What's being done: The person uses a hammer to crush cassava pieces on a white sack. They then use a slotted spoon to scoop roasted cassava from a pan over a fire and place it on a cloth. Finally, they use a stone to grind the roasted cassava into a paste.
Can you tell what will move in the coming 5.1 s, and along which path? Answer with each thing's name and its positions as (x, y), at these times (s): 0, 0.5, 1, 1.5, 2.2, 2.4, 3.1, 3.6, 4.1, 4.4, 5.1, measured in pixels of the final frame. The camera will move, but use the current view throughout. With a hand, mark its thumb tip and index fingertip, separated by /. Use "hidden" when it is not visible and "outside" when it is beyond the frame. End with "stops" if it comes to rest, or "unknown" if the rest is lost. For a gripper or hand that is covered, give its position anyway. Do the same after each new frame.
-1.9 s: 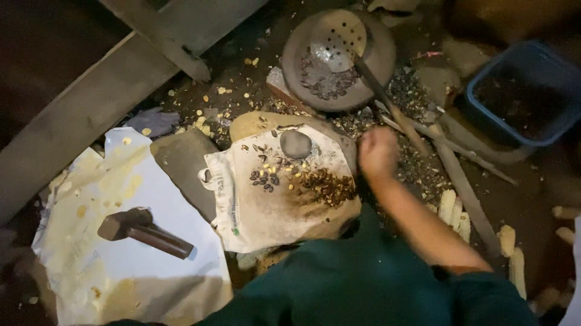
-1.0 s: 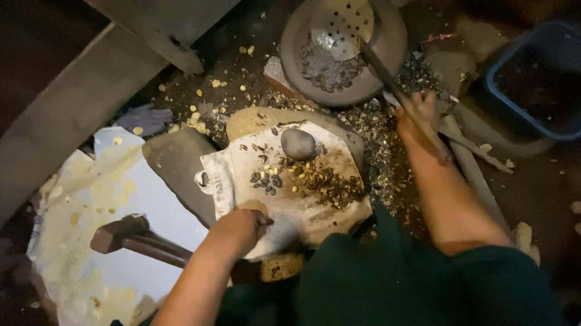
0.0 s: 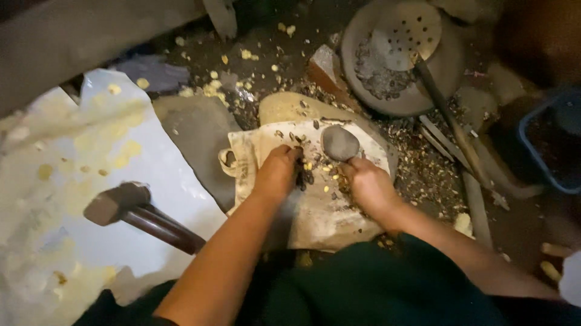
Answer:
hammer with brown handle: (141, 216) (141, 216) (141, 216) (141, 216) (141, 216) (141, 216) (141, 216) (145, 207) (173, 125) (180, 149) (128, 120)
handful of yellow kernels: (316, 168) (316, 168) (331, 176) (327, 173) (321, 164) (278, 168) (242, 149) hidden hidden hidden hidden
left hand: (297, 167)/(299, 158) (288, 150)/(293, 145) (298, 183)/(301, 162) (301, 158)/(304, 156) (286, 146)/(289, 149) (276, 147)/(288, 153) (249, 129)/(263, 128) (36, 196)/(50, 184) (153, 165)/(151, 161) (128, 180)/(127, 172) (137, 174)/(126, 171)
right hand: (348, 177)/(347, 175) (341, 186)/(346, 184) (330, 184)/(333, 177) (328, 183)/(324, 175) (318, 174)/(313, 164) (314, 170)/(309, 168) (289, 155)/(284, 137) (124, 231)/(144, 205) (146, 148)/(161, 142) (161, 171)/(187, 149) (109, 150)/(118, 134)

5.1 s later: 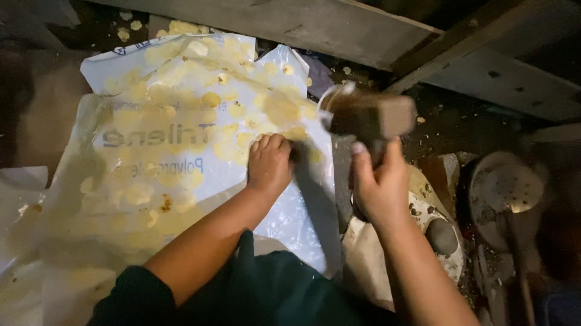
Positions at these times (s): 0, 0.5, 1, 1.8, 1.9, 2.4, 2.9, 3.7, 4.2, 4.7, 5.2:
hammer with brown handle: (370, 134) (314, 158) (299, 158) (298, 150) (316, 139) (284, 166) (278, 163) (268, 167) (275, 158) (249, 176) (247, 178)
left hand: (291, 158)/(287, 151) (274, 168)/(275, 162) (257, 166)/(260, 155) (261, 175)/(260, 170) (262, 172)/(259, 162) (239, 182)/(240, 174) (245, 182)/(240, 177) (202, 184)/(205, 177) (228, 186)/(227, 169) (194, 194)/(188, 179) (185, 192)/(187, 188)
right hand: (360, 151)/(370, 143) (304, 171)/(322, 165) (293, 175)/(310, 171) (288, 163)/(305, 158) (298, 155)/(314, 155) (276, 182)/(295, 176) (267, 179)/(287, 171) (257, 183)/(276, 178) (259, 175)/(278, 175) (244, 197)/(263, 183) (242, 196)/(260, 187)

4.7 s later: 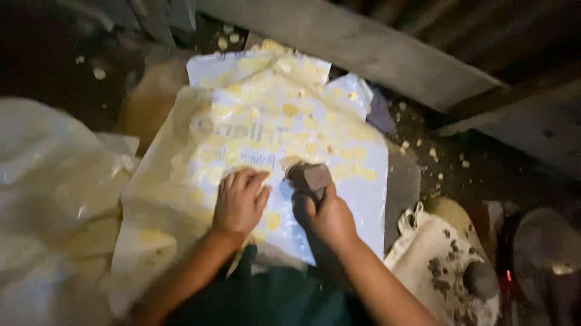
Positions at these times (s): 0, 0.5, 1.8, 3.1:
hammer with brown handle: (311, 184) (311, 185) (318, 159) (298, 145)
left hand: (268, 189)/(267, 175) (260, 186)/(262, 182) (242, 206)/(243, 197) (256, 172)/(241, 148)
right hand: (307, 201)/(324, 192) (307, 200)/(323, 195) (306, 182)/(327, 176) (289, 166)/(306, 163)

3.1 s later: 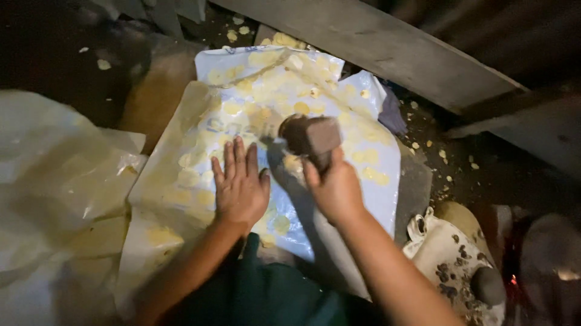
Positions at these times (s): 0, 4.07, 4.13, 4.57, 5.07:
hammer with brown handle: (313, 145) (324, 204) stops
long-handled slotted spoon: (561, 281) (555, 296) (566, 301) stops
left hand: (268, 171)/(253, 146) (409, 298)/(428, 277) (408, 310)/(424, 289) (459, 317)/(489, 288) (461, 300)/(459, 293)
right hand: (304, 167)/(321, 164) outside outside (462, 302)/(464, 286) (484, 297)/(498, 278)

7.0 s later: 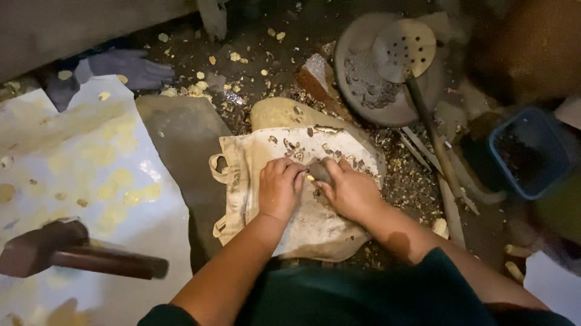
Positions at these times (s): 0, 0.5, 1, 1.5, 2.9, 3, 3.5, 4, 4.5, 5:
round grey stone: (321, 172) (317, 165) (322, 167) (322, 168) (312, 170) (322, 164) (326, 174) (313, 156) (310, 162) (312, 168)
left hand: (303, 176)/(303, 172) (295, 180)/(295, 170) (306, 182)/(300, 164) (294, 176)/(294, 170) (289, 180)/(292, 170) (292, 180)/(296, 170) (294, 176)/(290, 164) (294, 177)/(293, 170) (293, 175)/(294, 171) (285, 181)/(288, 168)
right hand: (322, 187)/(324, 166) (319, 178)/(321, 155) (319, 176)/(322, 151) (320, 181)/(325, 159) (314, 185)/(311, 160) (320, 176)/(325, 152) (326, 188)/(329, 166) (318, 173)/(314, 150) (319, 177)/(306, 158) (311, 184)/(308, 161)

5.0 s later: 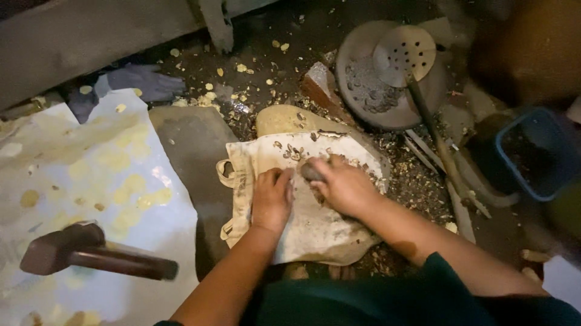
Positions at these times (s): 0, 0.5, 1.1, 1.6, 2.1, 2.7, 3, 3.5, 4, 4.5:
round grey stone: (314, 171) (322, 175) (320, 163) (328, 169) (336, 159) (308, 165) (315, 157) (316, 160) (314, 161) (300, 158)
left hand: (289, 185)/(291, 172) (304, 175)/(302, 171) (297, 179)/(297, 172) (285, 188)/(288, 179) (306, 187)/(304, 181) (299, 184)/(293, 173) (291, 187)/(293, 181) (306, 177)/(299, 167) (284, 174)/(283, 170) (284, 176)/(276, 155)
right hand: (313, 186)/(310, 164) (323, 192)/(322, 169) (320, 177)/(323, 157) (329, 185)/(330, 162) (334, 169)/(339, 147) (315, 177)/(310, 156) (315, 172)/(319, 152) (317, 175)/(319, 151) (312, 181)/(316, 159) (301, 172)/(300, 147)

